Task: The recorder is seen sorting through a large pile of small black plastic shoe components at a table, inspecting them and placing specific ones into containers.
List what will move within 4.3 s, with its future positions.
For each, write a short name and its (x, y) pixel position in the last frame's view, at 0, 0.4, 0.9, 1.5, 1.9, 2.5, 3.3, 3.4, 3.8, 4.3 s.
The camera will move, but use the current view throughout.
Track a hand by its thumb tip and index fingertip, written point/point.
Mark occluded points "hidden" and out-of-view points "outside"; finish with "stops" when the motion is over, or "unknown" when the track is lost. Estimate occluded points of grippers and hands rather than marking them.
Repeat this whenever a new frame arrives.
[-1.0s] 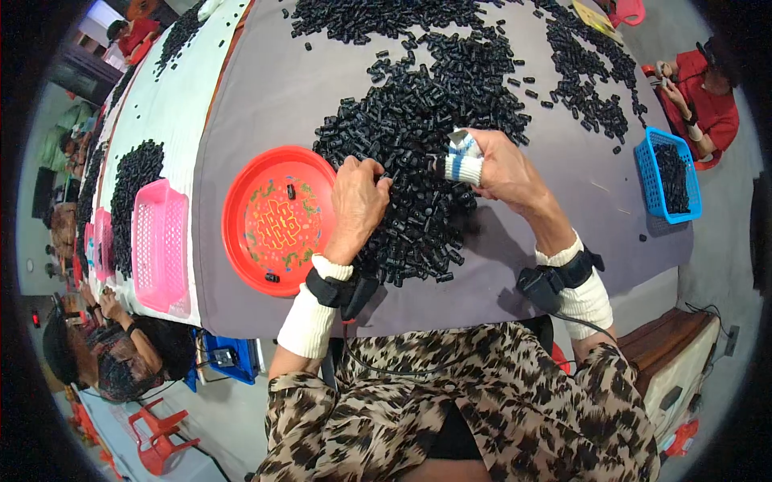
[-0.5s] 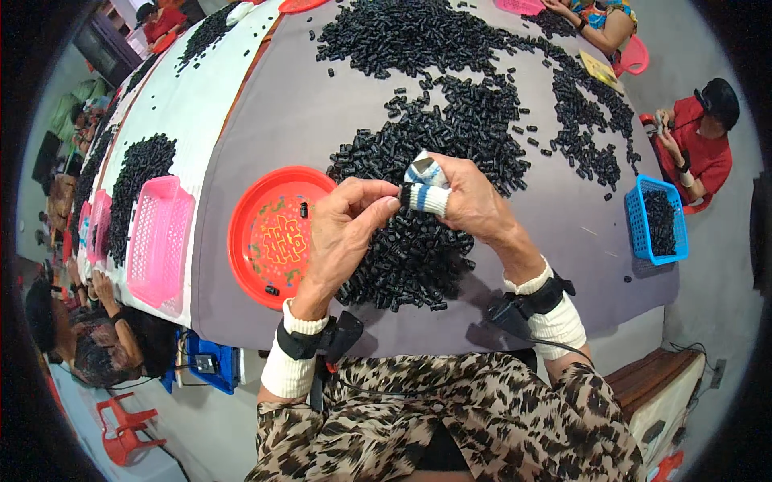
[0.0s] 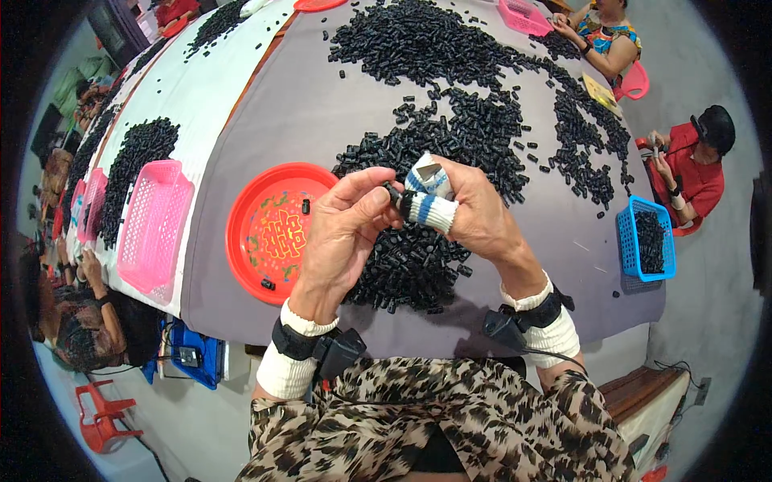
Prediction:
small black plastic shoe component: (392, 194) (390, 200) (394, 199) (401, 211) (405, 215) (407, 219) (409, 220) (410, 223) (411, 225) (412, 212)
small metal trimming knife: (428, 174) (425, 182) (421, 188) (418, 194) (411, 201) (412, 205) (417, 204) (416, 206) (416, 209) (427, 197)
left hand: (379, 192)/(384, 171) (369, 190)/(385, 173) (392, 202)/(396, 182) (384, 199)/(403, 182) (388, 199)/(408, 184) (392, 202)/(408, 188) stops
right hand: (404, 204)/(411, 195) (402, 224)/(414, 200) (402, 227)/(417, 203) (406, 234)/(416, 213) (405, 240)/(419, 215) (405, 241)/(414, 218) (409, 245)/(417, 223) (410, 247)/(418, 224) (411, 246)/(421, 225) (409, 240)/(425, 219)

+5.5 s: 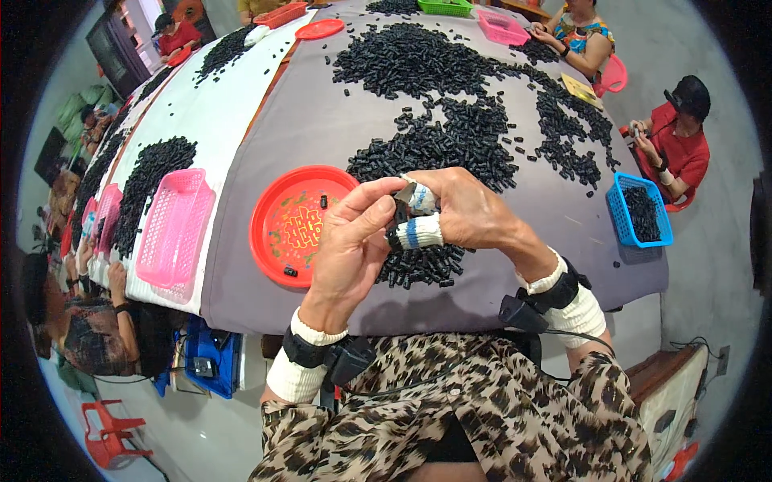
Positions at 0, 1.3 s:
small black plastic shoe component: (401, 210) (403, 233)
small metal trimming knife: (405, 193) (411, 214)
left hand: (385, 201)/(400, 181) (385, 219)/(403, 201)
right hand: (398, 235)/(412, 209) (401, 257)/(414, 229)

